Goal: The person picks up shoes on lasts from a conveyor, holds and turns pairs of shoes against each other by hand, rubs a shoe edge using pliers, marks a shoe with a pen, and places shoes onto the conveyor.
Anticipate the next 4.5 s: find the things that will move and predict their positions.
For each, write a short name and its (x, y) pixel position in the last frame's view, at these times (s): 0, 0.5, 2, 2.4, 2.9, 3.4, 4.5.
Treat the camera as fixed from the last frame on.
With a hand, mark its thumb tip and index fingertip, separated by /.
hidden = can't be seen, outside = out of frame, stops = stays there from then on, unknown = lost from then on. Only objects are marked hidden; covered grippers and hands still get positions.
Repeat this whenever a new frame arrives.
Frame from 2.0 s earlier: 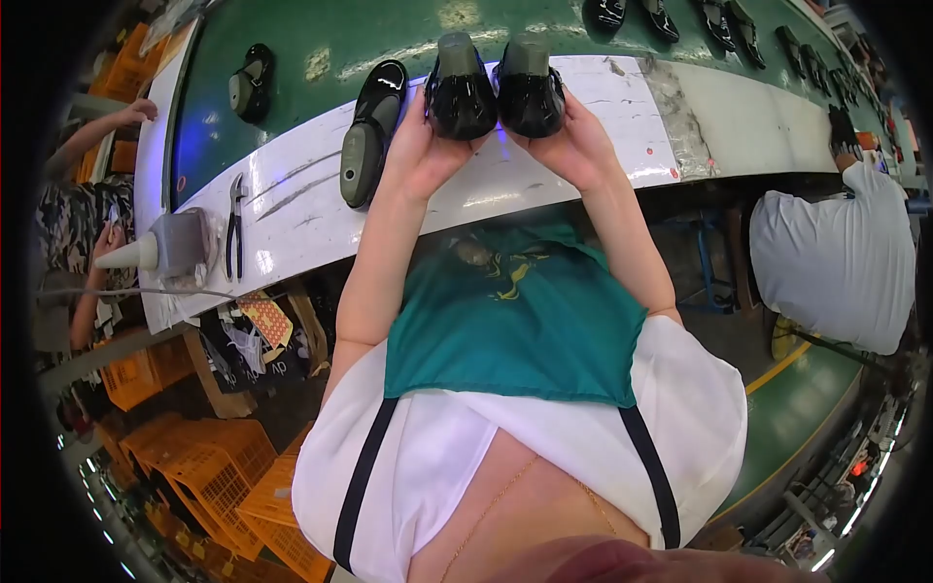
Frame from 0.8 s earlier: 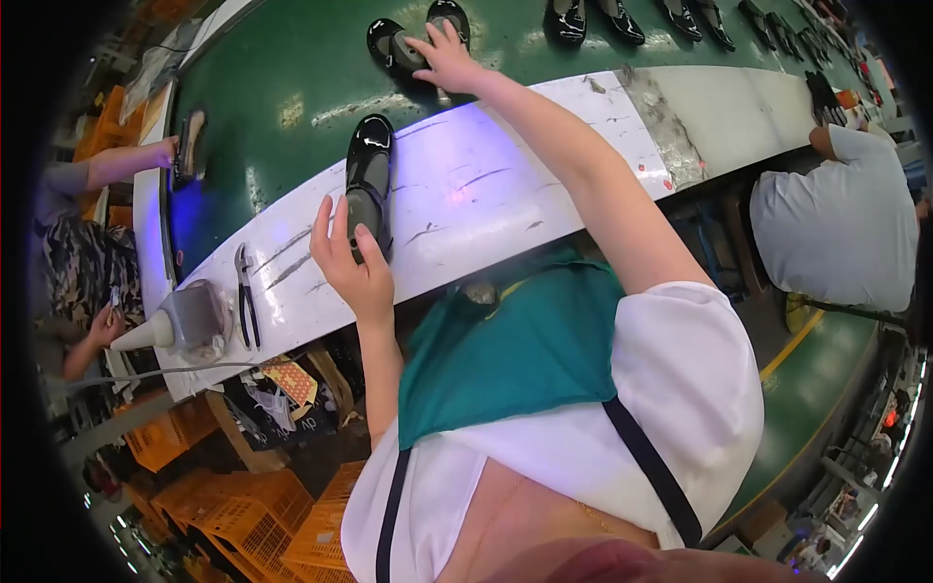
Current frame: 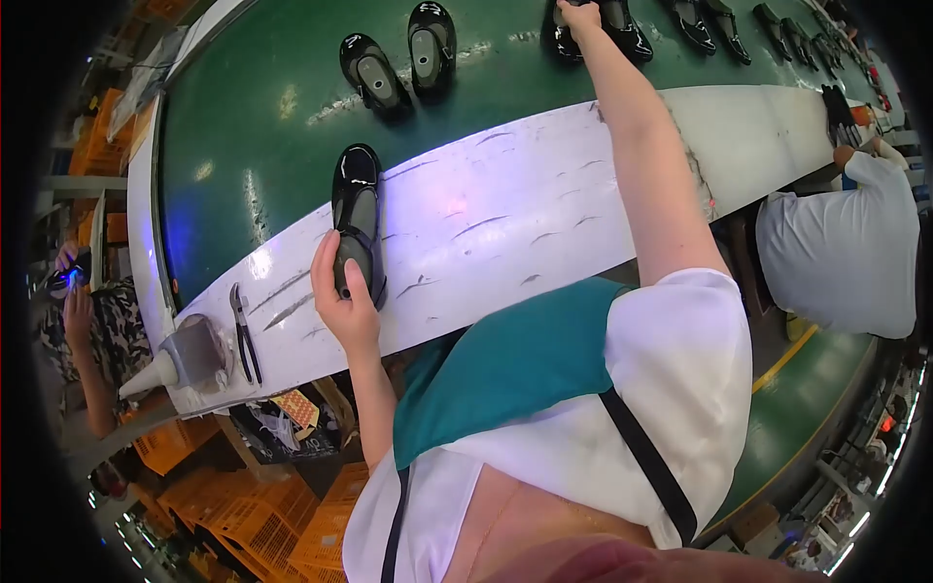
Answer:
black patent shoe on last: (356, 222) (354, 227) (409, 253) (419, 248) (405, 223) (417, 253) (413, 232)
black patent shoe on last: (563, 32) (475, 213) (489, 231) (499, 244) (480, 226) (496, 247) (478, 228)
left hand: (350, 265)/(336, 238) (359, 274)/(318, 237) (389, 331)/(417, 263) (393, 327)/(423, 262) (466, 305)/(388, 277) (472, 310)/(398, 308) (416, 257)/(377, 221)
right hand: (559, 5)/(581, 2) (505, 185)/(454, 177) (554, 252)/(492, 233) (552, 267)/(500, 227) (486, 291)/(512, 236) (486, 307)/(517, 272) (494, 227)/(514, 176)

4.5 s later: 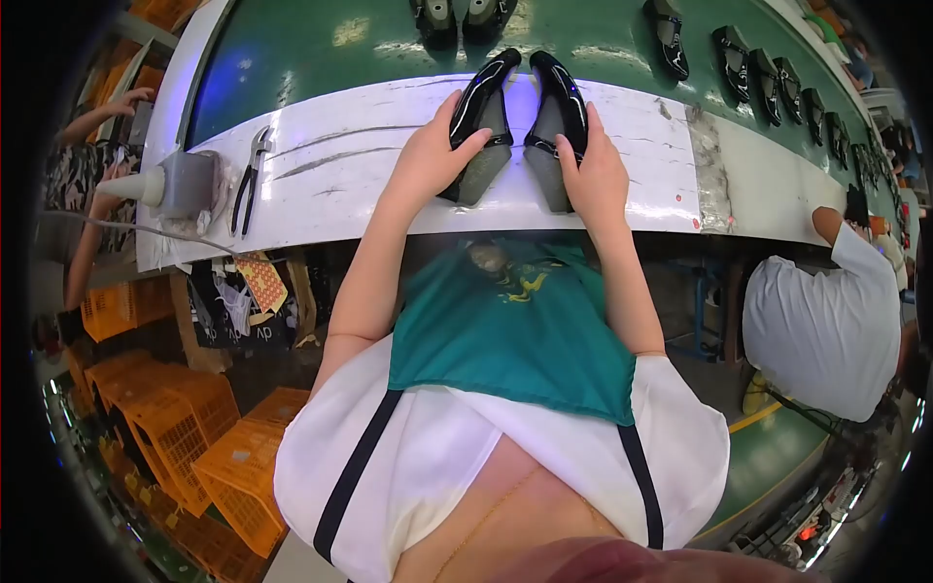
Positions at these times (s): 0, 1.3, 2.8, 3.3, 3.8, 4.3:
black patent shoe on last: (478, 128) (482, 147) (451, 133) (493, 85) (497, 112) (494, 93)
black patent shoe on last: (557, 128) (559, 132) (589, 146) (564, 93) (549, 108) (551, 82)
left hand: (487, 135)/(456, 99) (480, 153)/(453, 106) (422, 143)/(490, 132) (465, 88)/(503, 75) (471, 118)/(482, 101) (467, 116)/(479, 93)
right hand: (561, 143)/(593, 109) (564, 143)/(599, 111) (615, 164)/(560, 141) (598, 116)/(566, 94) (586, 131)/(582, 109) (505, 155)/(524, 97)

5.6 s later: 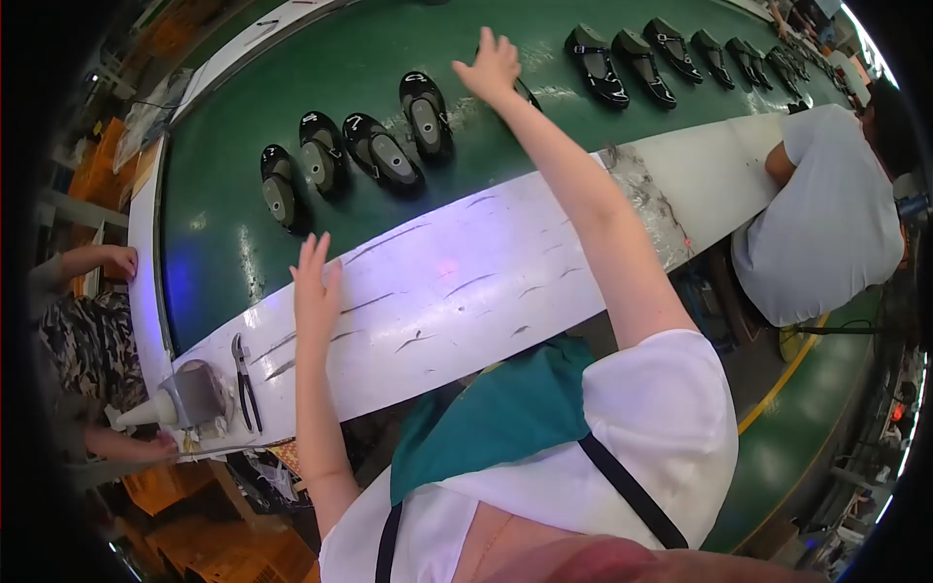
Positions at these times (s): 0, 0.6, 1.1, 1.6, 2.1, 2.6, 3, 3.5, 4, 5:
black patent shoe on last: (516, 87) (462, 144) (474, 211) (467, 210) (450, 275) (439, 291) (433, 311) (437, 309) (430, 316) (414, 314)
black patent shoe on last: (596, 67) (596, 67) (592, 63) (548, 95) (502, 263) (485, 270) (483, 283) (487, 288) (500, 289) (499, 275)
left hand: (339, 263)/(326, 235) (385, 127)/(365, 104) (449, 268)/(429, 223) (444, 256)/(423, 222) (455, 328)/(426, 292) (470, 346)/(422, 296) (463, 358)/(406, 318) (449, 329)/(395, 288) (418, 344)/(409, 305) (391, 347)/(416, 325)
right hand: (452, 68)/(486, 33) (495, 167)/(470, 128) (551, 40)/(580, 23) (565, 85)/(558, 68) (524, 276)/(499, 241) (494, 323)/(495, 248) (502, 346)/(492, 269) (498, 323)/(510, 256) (519, 305)/(505, 270) (544, 287)/(501, 272)

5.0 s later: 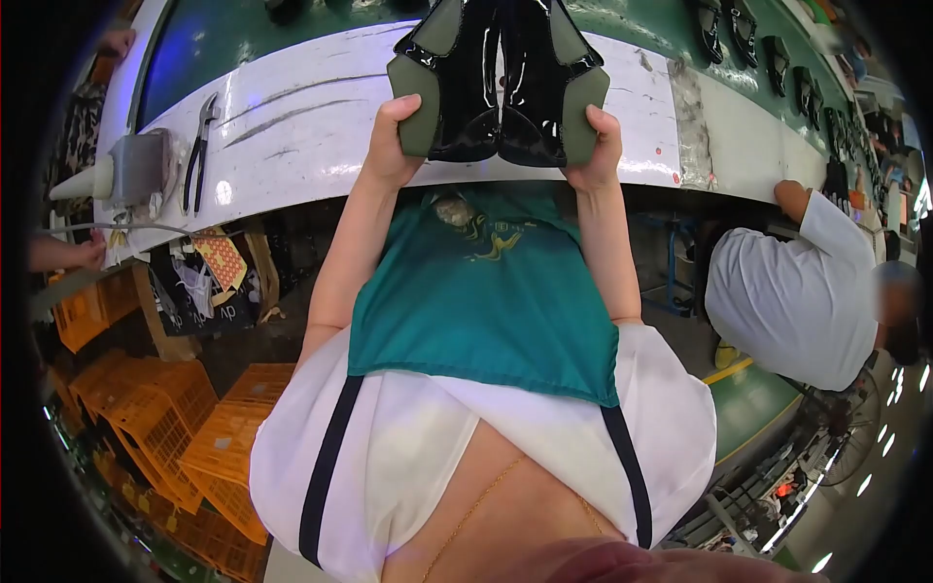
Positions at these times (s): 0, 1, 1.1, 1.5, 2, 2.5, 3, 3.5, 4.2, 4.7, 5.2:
black patent shoe on last: (446, 80) (459, 66) (458, 69) (458, 72) (459, 57) (439, 80) (433, 84) (447, 77) (453, 26) (459, 21) (426, 25)
black patent shoe on last: (551, 83) (555, 77) (554, 81) (555, 80) (537, 64) (542, 81) (541, 82) (542, 87) (555, 45) (552, 31) (573, 41)
left hand: (406, 102)/(443, 92) (483, 147)/(448, 92) (484, 148)/(447, 94) (484, 149)/(446, 94) (465, 122)/(466, 62) (410, 119)/(385, 50) (361, 76)/(382, 56) (444, 84)/(423, 49) (398, 28)/(455, 20) (403, 25)/(462, 23) (400, 28)/(429, 24)
right hand: (595, 112)/(552, 84) (501, 148)/(557, 108) (497, 151)/(559, 110) (497, 149)/(558, 109) (522, 132)/(532, 75) (578, 106)/(591, 70) (592, 98)/(581, 78) (563, 100)/(570, 66) (608, 63)/(562, 40) (602, 50)/(552, 30) (605, 56)/(572, 45)

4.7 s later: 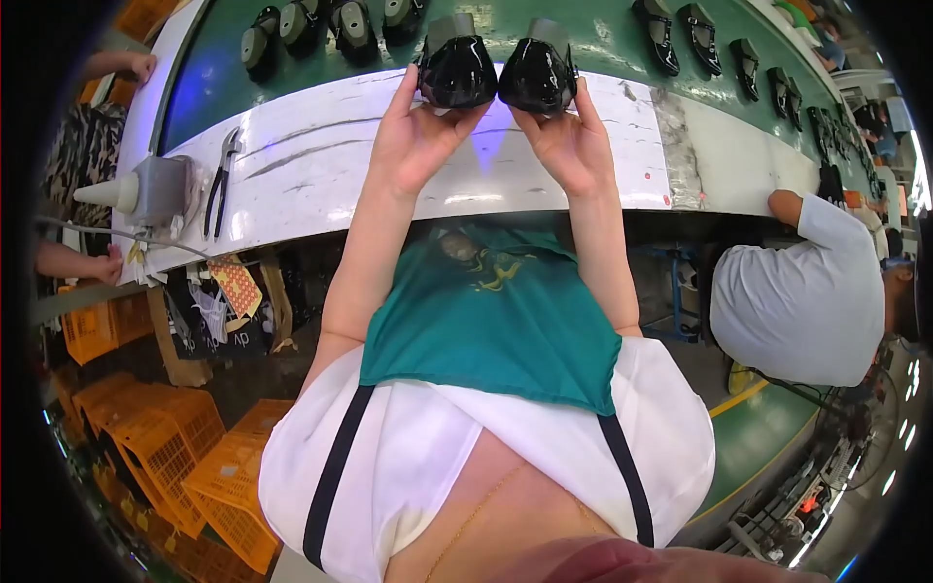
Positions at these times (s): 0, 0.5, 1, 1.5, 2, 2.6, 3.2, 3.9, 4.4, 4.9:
black patent shoe on last: (456, 66) (428, 70) (463, 85) (475, 91) outside stops
black patent shoe on last: (538, 70) (557, 78) (525, 95) (519, 97) outside stops
left hand: (408, 70)/(460, 67) (406, 73)/(431, 70) (425, 84)/(457, 79) (503, 168)/(464, 84) (486, 142)/(491, 109) (334, 130)/(335, 132) unknown
right hand: (582, 83)/(538, 70) (585, 88)/(557, 82) (561, 93)/(525, 80) (510, 154)/(546, 93) (521, 106)/(546, 59) (572, 152)/(569, 118) unknown

